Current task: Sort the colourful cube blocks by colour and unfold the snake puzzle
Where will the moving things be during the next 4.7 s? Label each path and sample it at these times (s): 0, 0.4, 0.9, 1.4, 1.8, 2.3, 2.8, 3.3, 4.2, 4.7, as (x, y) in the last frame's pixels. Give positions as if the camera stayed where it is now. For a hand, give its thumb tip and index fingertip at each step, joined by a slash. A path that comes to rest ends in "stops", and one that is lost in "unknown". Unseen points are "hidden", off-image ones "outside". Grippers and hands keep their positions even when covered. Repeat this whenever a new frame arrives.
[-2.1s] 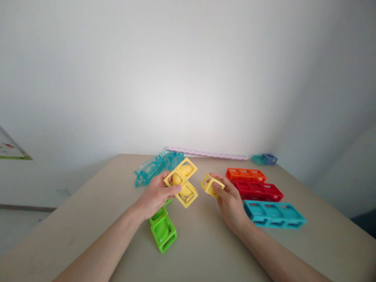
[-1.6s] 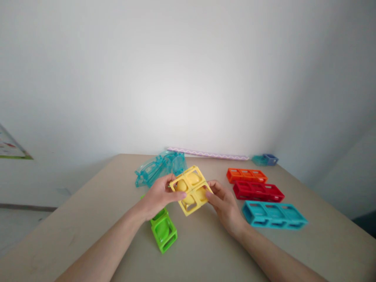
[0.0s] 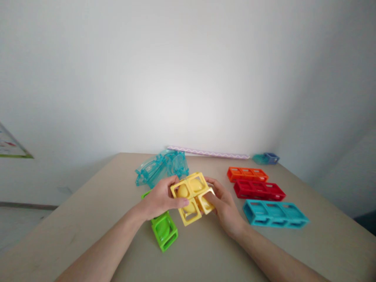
yellow three-cube block: (189, 194) (186, 188) (184, 184) (193, 186) (190, 195) (190, 196) (191, 197) (190, 198) (189, 195) (199, 166)
single yellow cube: (206, 201) (215, 189) (203, 188) (205, 185) (200, 188) (201, 190) (201, 190) (201, 190) (197, 183) hidden
left hand: (189, 202)/(180, 191) (187, 193)/(182, 185) (185, 188)/(181, 182) (186, 189)/(178, 188) (188, 196)/(177, 185) (187, 202)/(192, 188) (186, 203)/(193, 189) (187, 203)/(192, 190) (185, 199)/(191, 179) (176, 199)/(190, 181)
right hand: (204, 190)/(202, 179) (218, 183)/(211, 174) (207, 192)/(199, 184) (211, 187)/(210, 173) (203, 193)/(204, 176) (196, 206)/(196, 185) (197, 206)/(195, 186) (196, 207)/(196, 187) (194, 206)/(188, 184) (208, 173)/(200, 158)

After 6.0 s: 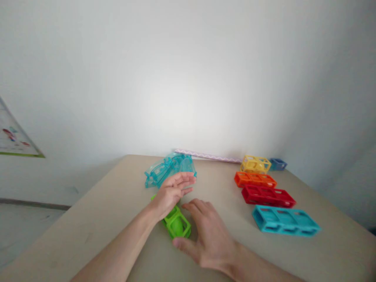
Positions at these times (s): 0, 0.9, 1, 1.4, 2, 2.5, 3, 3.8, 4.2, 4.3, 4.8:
green three-cube block: (176, 222) (187, 213) (187, 212) (185, 210) (196, 198) (186, 195) (188, 196) (190, 203) (189, 199) (184, 189) (187, 192)
single green cube: hidden (209, 203) (209, 204) (208, 201) (211, 192) (208, 193) (209, 183) (212, 189) (212, 187) (212, 186) (206, 192)
left hand: (184, 195)/(193, 176) (190, 191)/(194, 193) (188, 189)/(191, 191) (190, 188)/(186, 198) (191, 182)/(188, 186) (185, 175)/(180, 177) (189, 183)/(196, 187) (195, 189)/(193, 188) (191, 183)/(188, 184) (183, 175)/(181, 177) (186, 177)/(183, 178)
right hand: (179, 238)/(182, 213) (213, 211)/(196, 194) (208, 214)/(194, 197) (199, 197)/(200, 196) (203, 194)/(207, 184) (201, 200)/(203, 190) (205, 195)/(192, 193) (211, 183)/(205, 179) (212, 182)/(211, 181) (210, 184)/(214, 181) (207, 200)/(205, 183)

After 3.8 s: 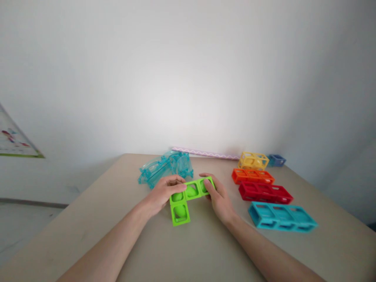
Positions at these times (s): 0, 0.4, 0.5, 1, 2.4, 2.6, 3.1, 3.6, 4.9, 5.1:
green three-cube block: (183, 201) (183, 197) (178, 187) (181, 189) (185, 196) (182, 198) (184, 196) (185, 198) (189, 191) (190, 191)
single green cube: (206, 186) (207, 184) (206, 183) (200, 189) (201, 188) (204, 187) (203, 189) (199, 192) (199, 183) (200, 183)
left hand: (188, 186)/(186, 186) (185, 181)/(183, 181) (177, 173)/(175, 175) (180, 175)/(178, 176) (184, 179)/(178, 184) (180, 176)/(175, 184) (184, 178)/(176, 181) (185, 179)/(178, 182) (191, 191)/(182, 179) (191, 192)/(181, 180)
right hand: (205, 180)/(200, 176) (206, 179)/(205, 178) (204, 181)/(208, 178) (202, 197)/(199, 180) (208, 185)/(207, 187) (209, 183)/(208, 184) (205, 185)/(209, 189) (197, 187)/(204, 189) (201, 181)/(206, 191) (199, 183)/(205, 191)

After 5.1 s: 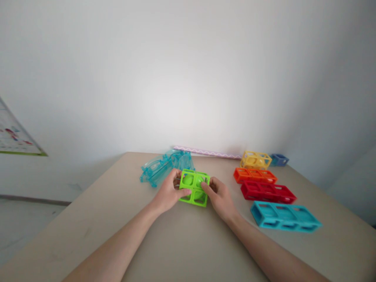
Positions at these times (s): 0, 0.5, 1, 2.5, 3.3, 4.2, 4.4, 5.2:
green three-cube block: (192, 190) (191, 190) (189, 191) (209, 170) (221, 156) (228, 158) stops
clear teal tube: (184, 161) (184, 161) (184, 161) (184, 161) (184, 161) (183, 168) (183, 168) (186, 173)
clear teal tube: (190, 161) (190, 161) (190, 161) (190, 161) (190, 161) (191, 167) (191, 168) (190, 174)
left hand: (194, 190)/(184, 179) (194, 188)/(181, 175) (194, 192)/(183, 171) (189, 188)/(189, 178) (187, 186)/(189, 179) (177, 176)/(173, 164) (184, 182)/(187, 170) (182, 179)/(180, 174)
right hand: (202, 182)/(208, 190) (199, 189)/(205, 186) (196, 192)/(203, 176) (206, 169)/(209, 163) (218, 153)/(224, 150) (193, 181)/(191, 172) (193, 180)/(193, 179) (195, 186)/(192, 184)

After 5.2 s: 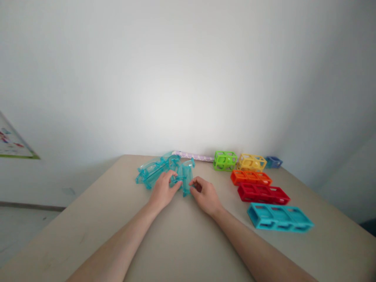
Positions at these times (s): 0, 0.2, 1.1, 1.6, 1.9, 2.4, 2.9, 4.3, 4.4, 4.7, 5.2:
clear teal tube: (184, 176) (186, 177) (190, 173) (184, 173) (190, 172) (192, 168) (185, 182) (183, 202) (182, 201) (182, 194) (179, 196)
clear teal tube: (189, 177) (190, 176) (194, 171) (188, 169) (193, 168) (198, 168) (194, 182) (192, 186) (192, 187) (195, 185) (192, 189)
left hand: (180, 182)/(178, 177) (177, 180)/(175, 175) (176, 178)/(178, 176) (170, 170)/(166, 164) (166, 174)/(167, 171) (170, 173)/(172, 166) (188, 181)/(190, 181) (187, 181)/(185, 190) (188, 181)/(185, 187) (183, 176)/(178, 178) (183, 175)/(177, 176)
right hand: (193, 188)/(191, 187) (198, 187)/(194, 185) (203, 173)/(201, 173) (196, 178)/(194, 177) (204, 173)/(203, 173) (198, 185)/(201, 173) (194, 180)/(192, 178) (183, 189)/(188, 190) (183, 190)/(187, 191) (186, 185)/(193, 192) (188, 183)/(188, 198)

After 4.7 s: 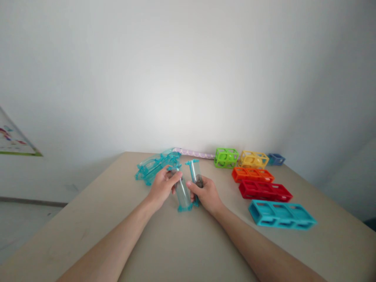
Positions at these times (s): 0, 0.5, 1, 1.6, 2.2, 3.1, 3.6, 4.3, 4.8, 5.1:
clear teal tube: (182, 190) (179, 193) (179, 193) (181, 197) (176, 196) (179, 198) stops
clear teal tube: (196, 182) (192, 185) (193, 186) (195, 190) (194, 190) (194, 190) (194, 191) (192, 193) (188, 194) (185, 195)
right hand: (186, 182)/(193, 188) (188, 180)/(188, 194) (187, 179)/(188, 190) (188, 177)/(190, 187) (188, 177)/(188, 185) (185, 179)/(190, 189) (186, 177)/(191, 187) (184, 180)/(188, 190) (180, 182)/(183, 192) (179, 183)/(182, 193)

